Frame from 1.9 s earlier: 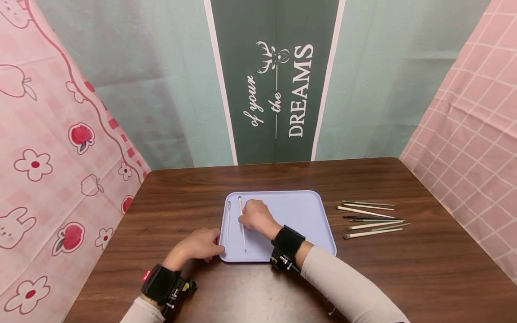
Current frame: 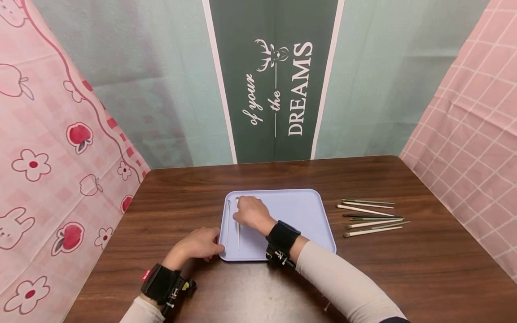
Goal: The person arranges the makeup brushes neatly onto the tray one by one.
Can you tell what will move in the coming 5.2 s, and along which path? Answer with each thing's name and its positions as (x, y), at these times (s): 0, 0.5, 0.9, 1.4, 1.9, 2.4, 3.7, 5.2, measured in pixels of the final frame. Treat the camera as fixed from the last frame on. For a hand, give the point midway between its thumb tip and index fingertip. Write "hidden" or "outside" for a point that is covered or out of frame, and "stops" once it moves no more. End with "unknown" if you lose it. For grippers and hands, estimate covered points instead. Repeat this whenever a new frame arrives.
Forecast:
right hand: (245, 217) (252, 217) (264, 219) (283, 219) (300, 220) (319, 221) (374, 230) (383, 239)

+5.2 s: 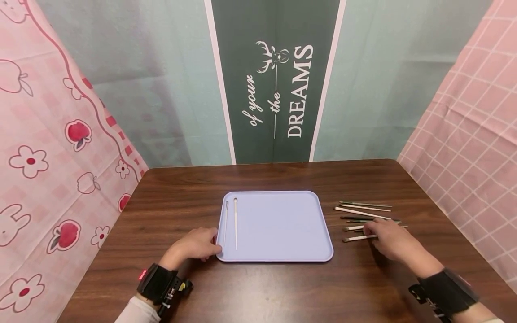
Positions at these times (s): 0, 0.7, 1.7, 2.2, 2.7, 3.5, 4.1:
cream makeup brush with wider head: (369, 237) (369, 239) (349, 224) (334, 227) (317, 227) (293, 225) (271, 226)
right hand: (380, 241) (382, 242) (357, 228) (338, 227) (324, 226) (302, 223) (281, 225)

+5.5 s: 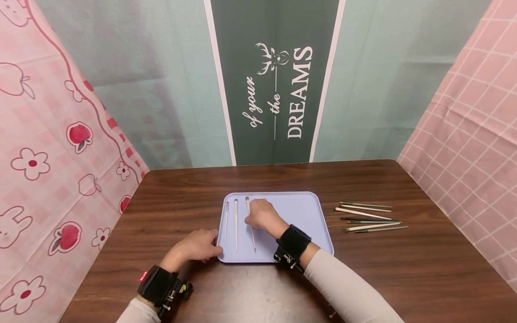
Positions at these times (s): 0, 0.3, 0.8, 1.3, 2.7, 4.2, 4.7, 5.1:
right hand: (256, 223) (254, 223) (254, 223) (253, 222) (267, 222) (308, 226) (325, 229) (336, 232)

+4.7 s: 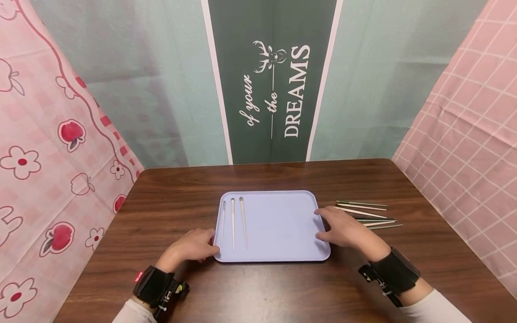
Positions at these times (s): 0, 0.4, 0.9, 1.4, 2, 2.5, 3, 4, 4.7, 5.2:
green makeup brush: (380, 228) (380, 228) (380, 228) (380, 228) (380, 228) (374, 228) (376, 229) (361, 223) (343, 222) (328, 224)
right hand: (322, 228) (333, 230) (353, 232) (374, 235) (379, 237) (382, 235) (382, 233) (373, 229) (348, 224) (331, 222)

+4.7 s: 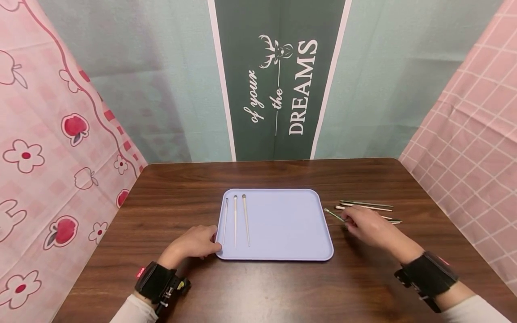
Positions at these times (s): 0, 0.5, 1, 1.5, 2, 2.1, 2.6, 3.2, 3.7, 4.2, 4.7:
green makeup brush: (348, 224) (333, 226) (318, 226) (304, 225) (289, 223) (287, 223) (276, 222) (266, 220) (261, 219) (257, 220) (256, 219)
right hand: (352, 225) (335, 223) (320, 220) (308, 218) (294, 215) (292, 215) (281, 215) (269, 213) (267, 214) (265, 214) (263, 214)

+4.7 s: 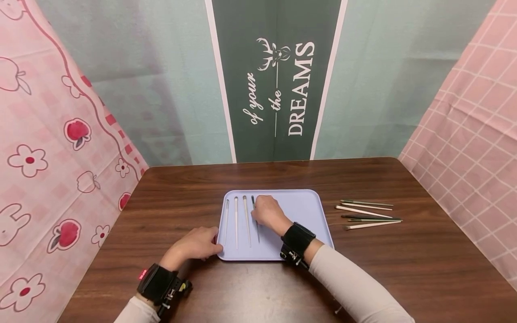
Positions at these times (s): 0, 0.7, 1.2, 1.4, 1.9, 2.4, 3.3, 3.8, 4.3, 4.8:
right hand: (263, 215) (262, 214) (262, 215) (263, 213) (271, 216) (288, 215) (313, 213) (327, 217) (344, 221) (364, 226)

